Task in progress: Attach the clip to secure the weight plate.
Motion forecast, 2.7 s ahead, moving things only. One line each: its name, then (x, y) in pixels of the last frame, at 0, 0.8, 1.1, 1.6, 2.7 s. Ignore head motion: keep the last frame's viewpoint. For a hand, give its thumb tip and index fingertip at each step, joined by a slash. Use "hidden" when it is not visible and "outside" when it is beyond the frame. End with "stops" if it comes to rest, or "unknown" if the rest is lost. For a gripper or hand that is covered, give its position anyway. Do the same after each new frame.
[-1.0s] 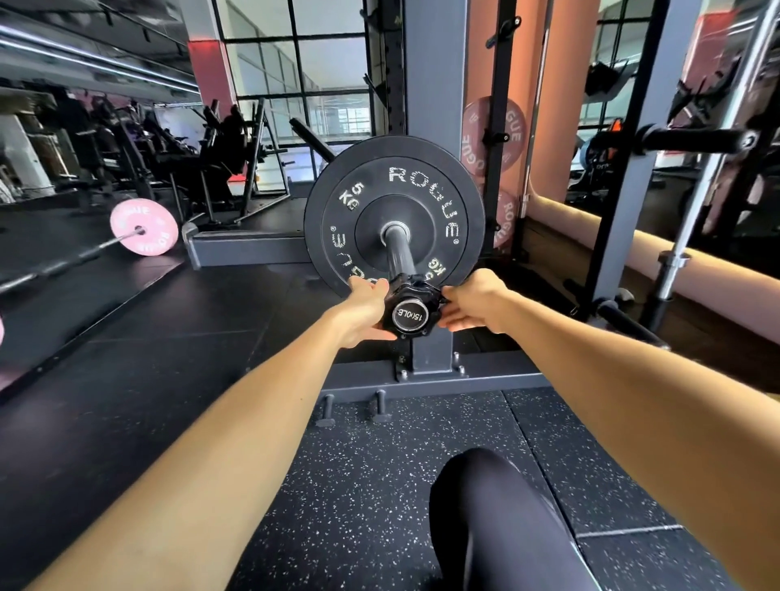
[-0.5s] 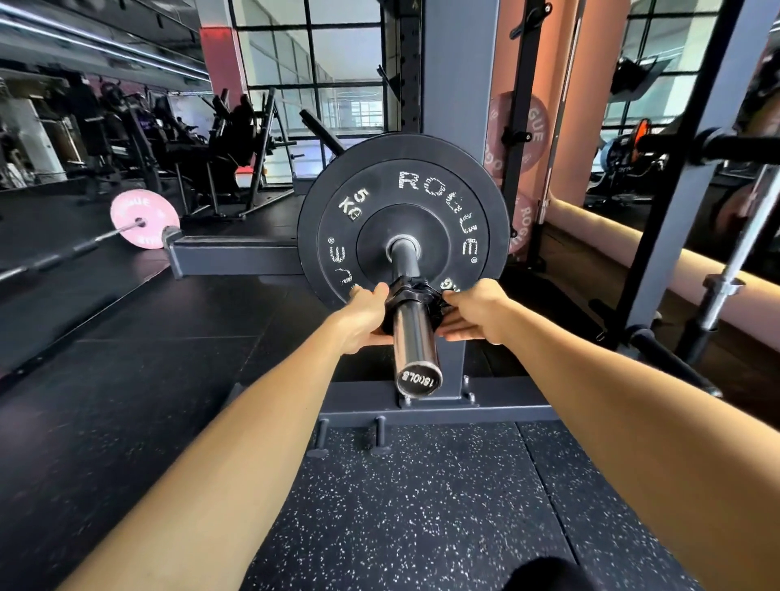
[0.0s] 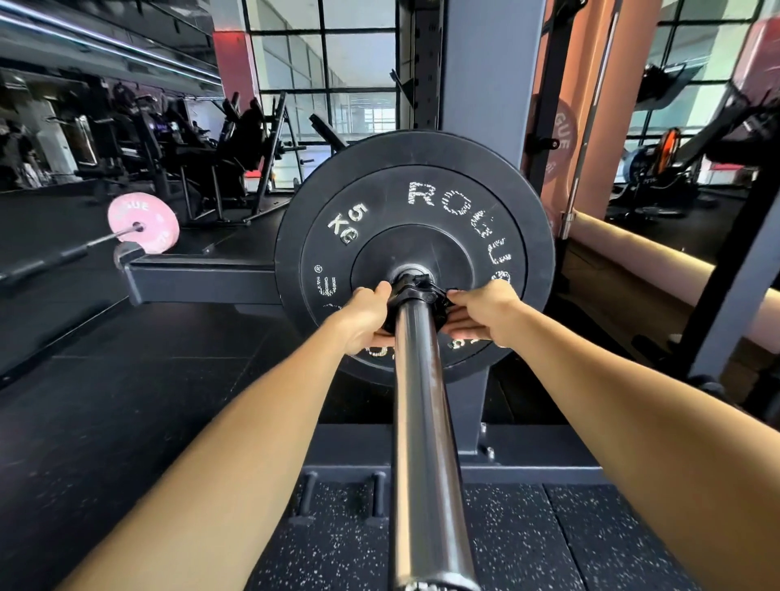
black barbell collar clip: (414, 299) (415, 278) stops
left hand: (384, 283)/(386, 300) (383, 273)/(390, 289) (385, 271)/(389, 287) (381, 264)/(400, 288) (401, 256)/(390, 265)
right hand: (447, 295)/(448, 315) (429, 242)/(441, 264) (427, 235)/(439, 263) (431, 248)/(428, 279) (448, 296)/(436, 305)

